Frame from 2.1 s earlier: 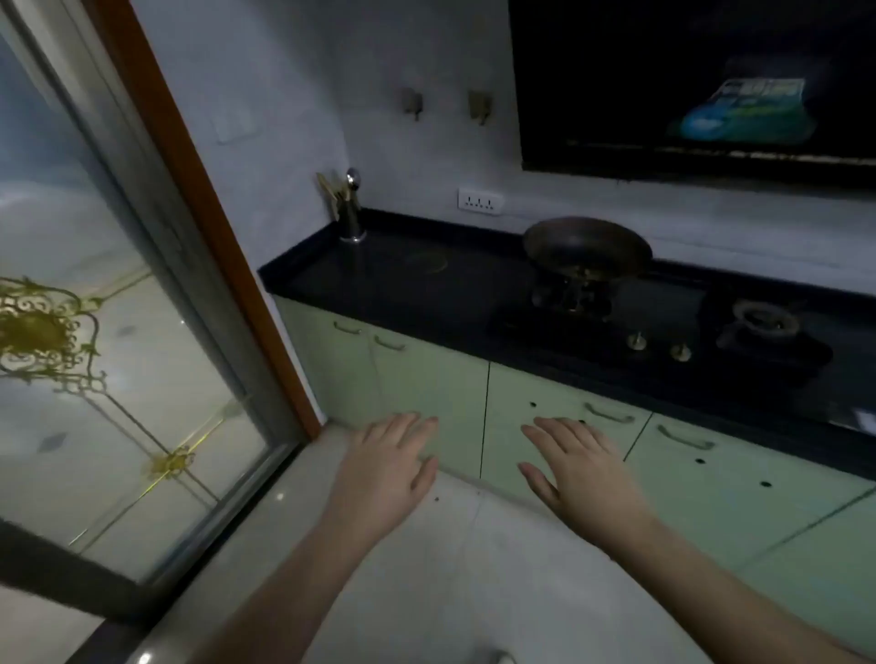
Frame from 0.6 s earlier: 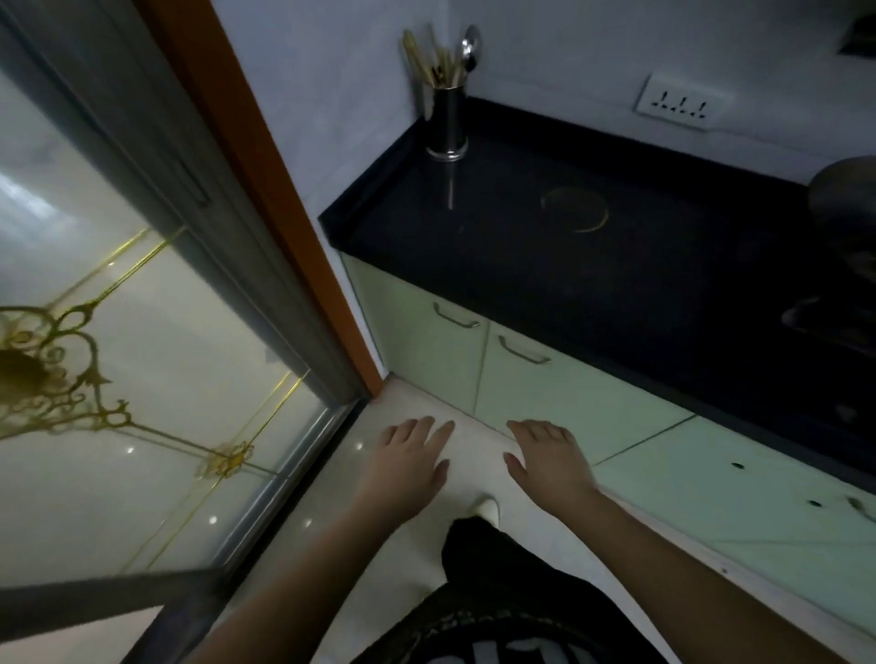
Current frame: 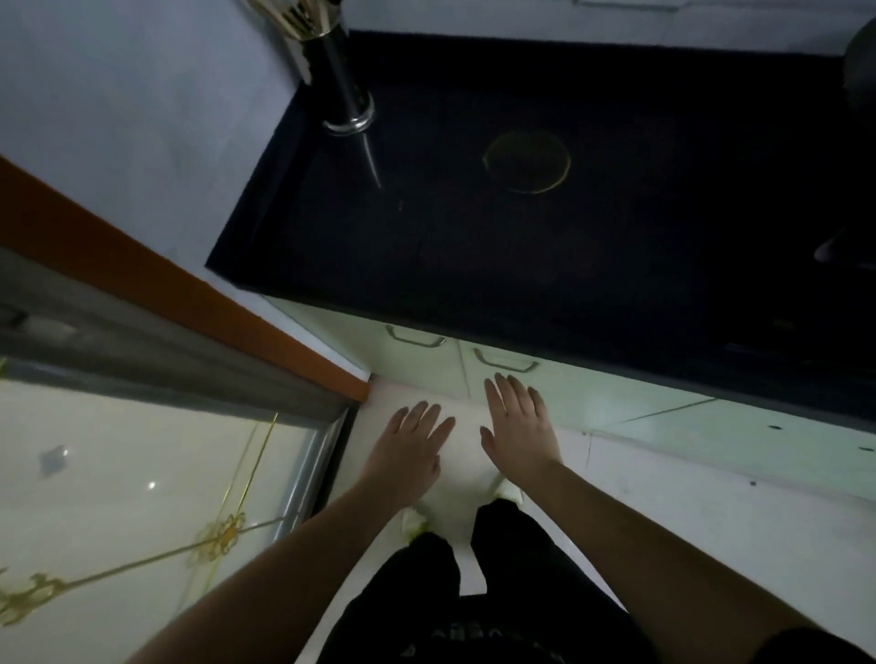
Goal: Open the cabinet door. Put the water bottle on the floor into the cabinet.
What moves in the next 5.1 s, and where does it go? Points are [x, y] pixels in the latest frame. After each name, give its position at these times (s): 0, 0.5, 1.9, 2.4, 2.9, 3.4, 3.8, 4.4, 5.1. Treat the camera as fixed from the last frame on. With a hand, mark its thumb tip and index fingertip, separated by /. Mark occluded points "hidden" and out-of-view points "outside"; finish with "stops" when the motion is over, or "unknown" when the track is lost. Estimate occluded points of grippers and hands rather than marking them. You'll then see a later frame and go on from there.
light green cabinet door: [390, 353] [390, 353] [322, 403] [314, 413] [287, 434] [203, 438] [179, 451] [226, 521] hidden
light green cabinet door: [575, 390] [575, 390] [601, 476] [632, 491] [656, 502] [645, 476] stops
left hand: [436, 458]/[447, 415] [415, 399]/[431, 352] [326, 490]/[315, 458] [325, 495]/[323, 444] [291, 520]/[305, 492] [178, 517]/[201, 476] [215, 508]/[234, 478] outside/[544, 655] outside
right hand: [484, 433]/[495, 386] [470, 392]/[497, 354] [542, 603]/[576, 583] outside/[629, 646] outside/[618, 638] [355, 575]/[383, 537] [376, 619]/[407, 581] outside outside

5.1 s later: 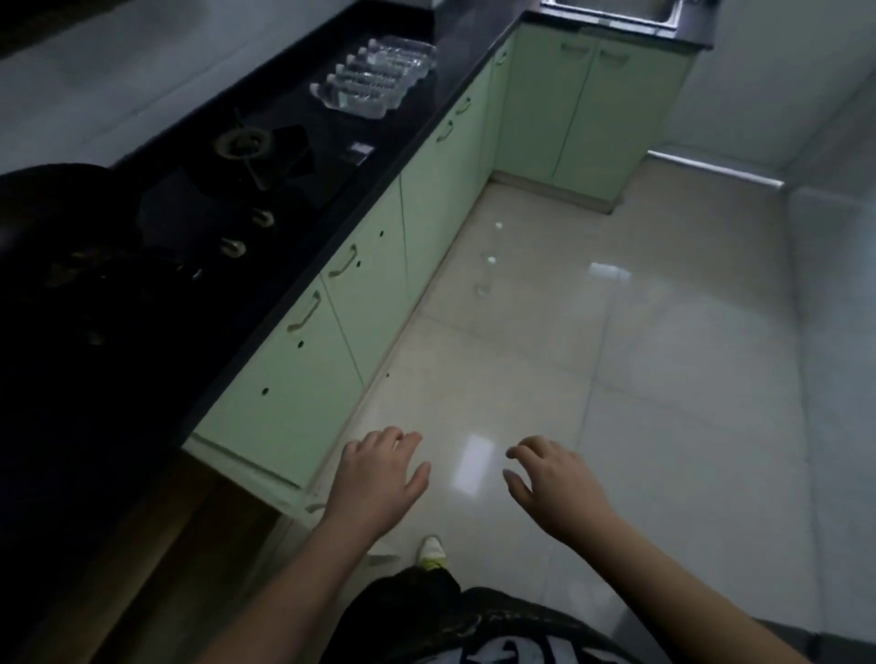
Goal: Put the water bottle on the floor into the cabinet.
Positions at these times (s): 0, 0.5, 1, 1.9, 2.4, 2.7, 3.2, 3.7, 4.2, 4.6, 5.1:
clear water bottle with white cap: [486, 278] [486, 278] [486, 278] [486, 278] [486, 278] [486, 278] [486, 278] [486, 278] [485, 283] [499, 268] [539, 192]
clear water bottle with white cap: [493, 240] [493, 240] [493, 240] [493, 240] [493, 240] [493, 240] [493, 240] [493, 240] [492, 245] [508, 240] [548, 164]
left hand: [423, 468]/[412, 450] [523, 370]/[516, 359] [572, 257]/[551, 261] [473, 151]/[466, 150] [498, 142]/[489, 131] [520, 131]/[500, 134] [528, 182]/[507, 186] [507, 261]/[483, 264] [493, 277]/[479, 284] [511, 267]/[500, 274] [551, 187]/[535, 200]
right hand: [504, 471]/[507, 455] [577, 390]/[584, 393] [612, 285]/[615, 276] [518, 148]/[517, 147] [535, 142]/[531, 139] [546, 120]/[535, 119] [540, 163]/[528, 157] [511, 239]/[506, 226] [494, 255]/[491, 247] [516, 249]/[513, 241] [559, 170]/[551, 168]

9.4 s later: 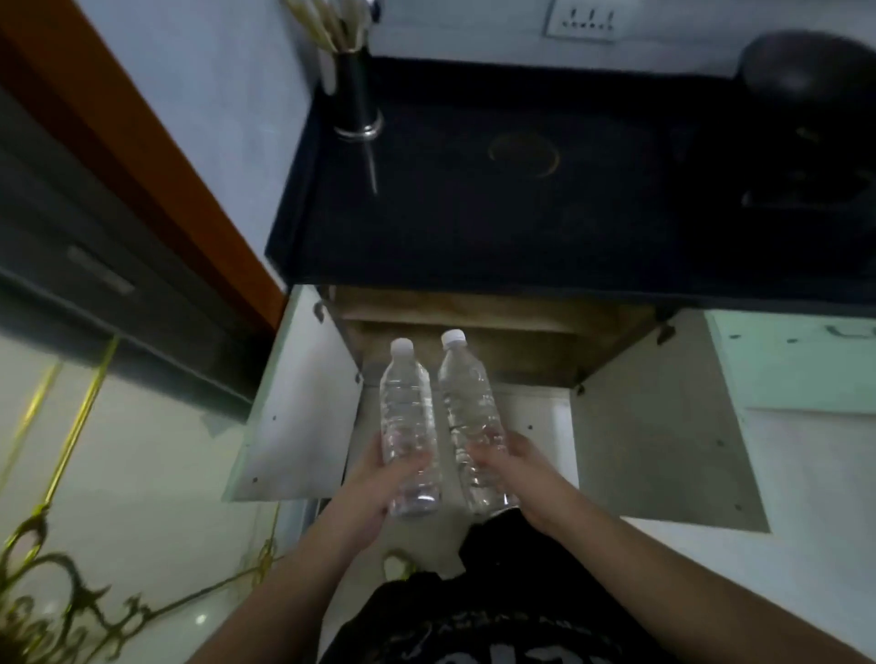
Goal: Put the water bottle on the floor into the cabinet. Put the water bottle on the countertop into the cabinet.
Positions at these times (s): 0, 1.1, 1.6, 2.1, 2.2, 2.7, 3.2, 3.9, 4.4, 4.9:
clear water bottle with white cap: [408, 429] [411, 340] [413, 316] [416, 303] [416, 303] [422, 289] [426, 289] hidden hidden hidden
clear water bottle with white cap: [474, 422] [454, 339] [444, 321] [439, 305] [439, 305] [445, 292] [448, 289] hidden hidden hidden
left hand: [442, 462]/[427, 437] [424, 357]/[409, 343] [429, 330]/[407, 318] [426, 325]/[405, 314] [427, 335]/[410, 314] [422, 318]/[412, 300] [423, 302]/[415, 280] [424, 365]/[427, 347] [432, 394]/[439, 370] [632, 453]/[656, 426]
right hand: [465, 448]/[463, 446] [439, 360]/[456, 348] [432, 336]/[453, 324] [431, 327]/[452, 314] [430, 332]/[450, 316] [437, 318]/[456, 305] [443, 297]/[460, 285] [455, 371]/[469, 359] [500, 454]/[524, 441] [674, 556]/[697, 558]

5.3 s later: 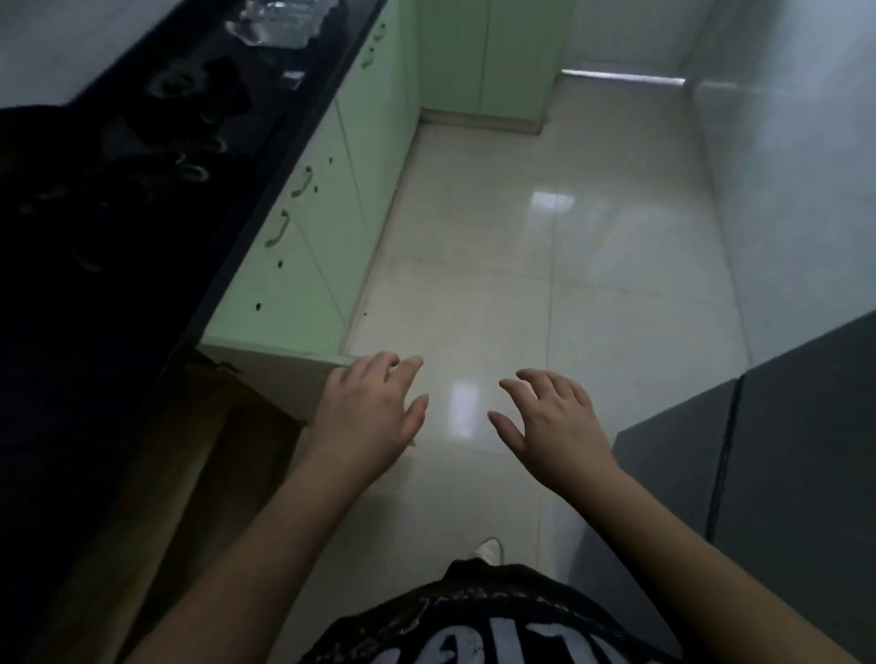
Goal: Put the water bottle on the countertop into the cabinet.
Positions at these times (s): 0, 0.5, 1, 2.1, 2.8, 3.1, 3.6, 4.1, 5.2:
left hand: [420, 401]/[408, 376] [509, 263]/[502, 249] [559, 151]/[551, 149] [483, 9]/[471, 18] outside outside outside [303, 12]/[282, 7] [292, 23]/[268, 17]
right hand: [500, 413]/[514, 398] [563, 289]/[569, 291] [632, 173]/[636, 181] [529, 4]/[529, 18] outside outside outside outside outside

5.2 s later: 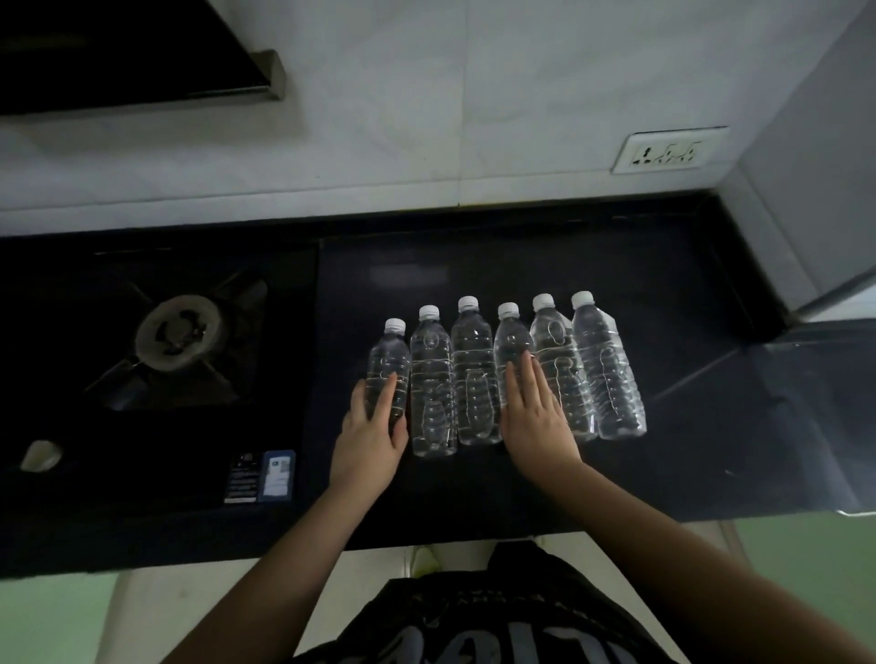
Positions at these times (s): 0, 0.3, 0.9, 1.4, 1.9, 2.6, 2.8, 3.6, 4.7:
clear water bottle with white cap: [387, 376] [385, 399] [382, 421] [381, 425] [382, 526] outside outside outside outside
clear water bottle with white cap: [516, 363] [522, 399] [526, 431] [536, 464] [564, 563] outside outside outside outside
left hand: [404, 416]/[390, 373] [400, 450]/[386, 400] [396, 481]/[377, 420] [395, 481]/[373, 417] [404, 578]/[370, 511] outside outside unknown
right hand: [506, 404]/[514, 360] [509, 449]/[520, 404] [505, 488]/[547, 433] [520, 523]/[561, 462] [558, 625]/[579, 552] outside outside unknown

